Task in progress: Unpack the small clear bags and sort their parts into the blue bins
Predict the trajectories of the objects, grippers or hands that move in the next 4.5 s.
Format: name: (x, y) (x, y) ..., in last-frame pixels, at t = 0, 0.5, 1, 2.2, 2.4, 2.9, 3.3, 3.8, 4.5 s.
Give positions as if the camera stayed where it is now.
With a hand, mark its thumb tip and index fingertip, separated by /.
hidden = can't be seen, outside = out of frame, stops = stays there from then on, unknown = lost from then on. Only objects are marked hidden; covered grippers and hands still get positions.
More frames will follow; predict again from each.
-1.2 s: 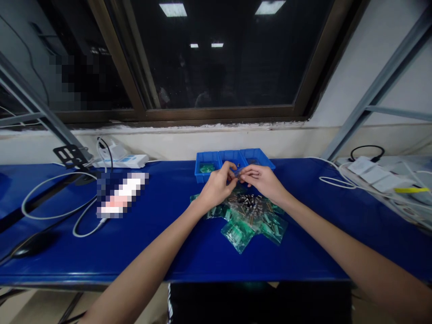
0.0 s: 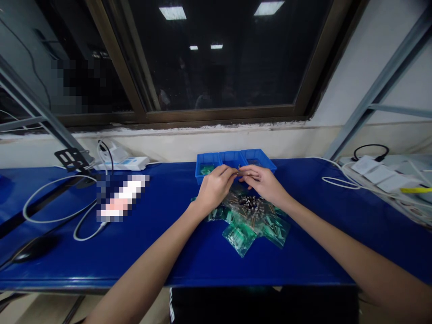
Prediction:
small clear bag of parts: (238, 172) (243, 174) (242, 170) (255, 163) stops
small black capacitor: hidden hidden hidden hidden (248, 195) (249, 187) (242, 180) stops
left hand: (235, 175)/(239, 173) (240, 183)/(240, 173) (238, 178)/(238, 177) (237, 186)/(236, 184) (239, 191)/(237, 185) (238, 186)/(238, 184) (242, 186)/(238, 188) (240, 185)/(239, 186) (240, 183)/(240, 182)
right hand: (242, 177)/(238, 172) (243, 173)/(246, 182) (245, 171)/(244, 172) (247, 198)/(247, 198) (248, 197)/(247, 198) (256, 190)/(249, 192) (244, 182)/(243, 180) (243, 186)/(241, 181) (242, 179)/(241, 177)

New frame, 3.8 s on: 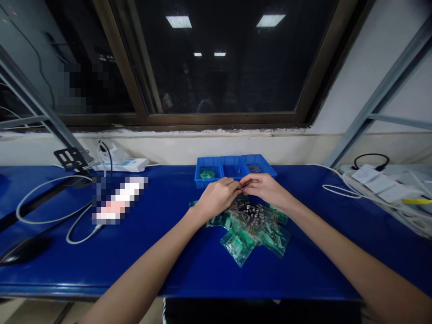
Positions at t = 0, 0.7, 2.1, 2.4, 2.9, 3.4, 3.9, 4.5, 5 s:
small black capacitor: (241, 186) (241, 183) (239, 182) (241, 184) (240, 175) hidden hidden hidden hidden
small black capacitor: hidden hidden hidden hidden hidden hidden (246, 198) (244, 188) (242, 186)
left hand: (240, 191)/(239, 191) (240, 189)/(240, 187) (238, 186)/(236, 187) (241, 188)/(237, 190) (228, 179)/(231, 178) (233, 184)/(235, 183) (235, 186)/(237, 185) (242, 191)/(238, 190) (238, 188)/(238, 188)
right hand: (243, 191)/(241, 187) (242, 185)/(241, 183) (241, 184)/(239, 184) (241, 185)/(244, 187) (243, 174)/(241, 172) (246, 201)/(246, 203) (249, 195)/(249, 202) (244, 187)/(244, 188) (243, 189)/(241, 188)

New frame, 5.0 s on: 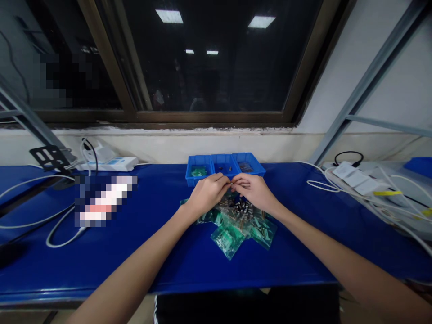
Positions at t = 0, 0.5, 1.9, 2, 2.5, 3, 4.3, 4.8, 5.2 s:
left hand: (228, 185)/(229, 186) (230, 187)/(229, 185) (232, 189)/(230, 187) (232, 190)/(230, 187) (231, 189)/(228, 187) (230, 184)/(229, 185) (233, 186)/(233, 187) (223, 177)/(225, 176) (226, 190)/(224, 187)
right hand: (233, 186)/(231, 185) (233, 184)/(233, 185) (236, 181)/(235, 183) (236, 182)/(235, 184) (234, 184)/(233, 186) (232, 186)/(233, 191) (234, 181)/(235, 184) (242, 168)/(237, 161) (236, 192)/(230, 188)

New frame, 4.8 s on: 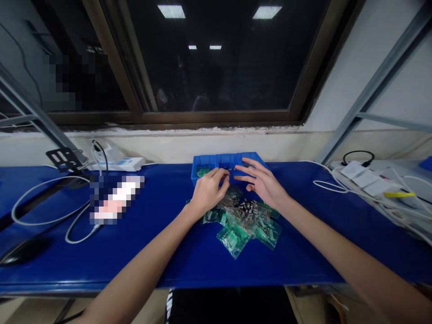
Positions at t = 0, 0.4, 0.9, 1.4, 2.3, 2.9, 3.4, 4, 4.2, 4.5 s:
small clear bag of parts: hidden hidden (234, 190) (237, 179) (236, 179) (237, 181) (237, 178) (237, 179) (238, 177) (252, 164)
left hand: (228, 177)/(230, 177) (231, 190)/(230, 186) (231, 189)/(232, 190) (232, 184)/(237, 177) (231, 181)/(234, 179) (232, 182)/(237, 174) (232, 180)/(233, 180) (234, 183)/(235, 182) (235, 183)/(232, 185) (230, 181)/(231, 181)
right hand: (247, 169)/(242, 162) (241, 192)/(235, 188) (241, 192)/(233, 187) (243, 180)/(241, 181) (240, 182)/(238, 181) (242, 177)/(241, 180) (239, 181)/(236, 182) (243, 177)/(237, 185) (242, 177)/(239, 182) (258, 166)/(252, 164)

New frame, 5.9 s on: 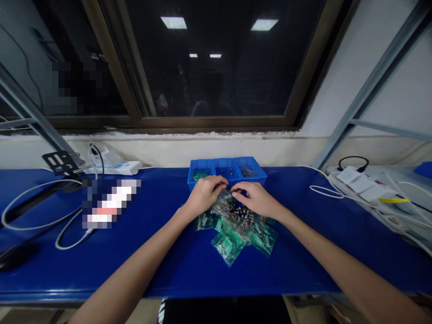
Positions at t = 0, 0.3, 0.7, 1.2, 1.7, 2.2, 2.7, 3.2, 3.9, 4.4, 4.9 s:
small clear bag of parts: (226, 193) (228, 188) (232, 184) (231, 187) (229, 183) (232, 184) (230, 181) (231, 184) (232, 187) (233, 186) (247, 172)
left hand: (224, 185)/(228, 186) (225, 181)/(228, 181) (224, 184)/(230, 181) (227, 186)/(229, 183) (227, 186)/(227, 177) (231, 192)/(232, 184) (224, 185)/(229, 178) (226, 184)/(228, 182) (230, 191)/(233, 183) (228, 186)/(230, 185) (224, 185)/(227, 182)
right hand: (233, 194)/(229, 194) (233, 190)/(233, 192) (237, 183)/(237, 182) (236, 184)/(234, 183) (234, 187)/(231, 192) (234, 185)/(233, 190) (235, 186)/(231, 186) (234, 186)/(230, 185) (236, 184)/(241, 182) (235, 189)/(231, 189) (255, 168)/(255, 165)

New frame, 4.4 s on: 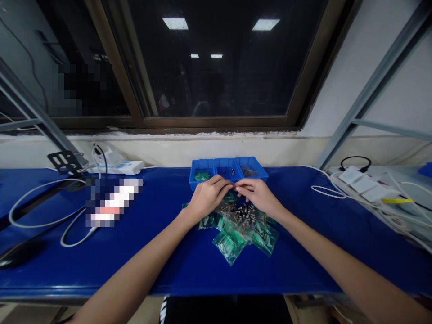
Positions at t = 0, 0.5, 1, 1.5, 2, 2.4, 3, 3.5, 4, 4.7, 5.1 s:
small clear bag of parts: (234, 186) (249, 172) stops
clear bag with green circuit board: hidden (229, 197) (229, 197) (229, 197) (227, 198) (226, 197) (227, 193) (233, 186) (230, 187) (234, 186) (236, 186)
left hand: (230, 186)/(231, 184) (225, 185)/(229, 182) (223, 193)/(228, 191) (220, 191)/(229, 192) (217, 191)/(221, 196) (217, 191)/(221, 194) (220, 183)/(226, 185) (221, 183)/(231, 177) (221, 181)/(227, 177) (229, 188)/(235, 173) (224, 193)/(230, 183)
right hand: (236, 189)/(233, 188) (256, 168)/(257, 165) (235, 204)/(230, 197) (233, 200)/(230, 199) (233, 198)/(230, 199) (233, 198)/(232, 198) (231, 193)/(234, 199) (240, 181)/(239, 184) (236, 182)/(234, 179) (237, 181)/(240, 192) (237, 182)/(243, 194)

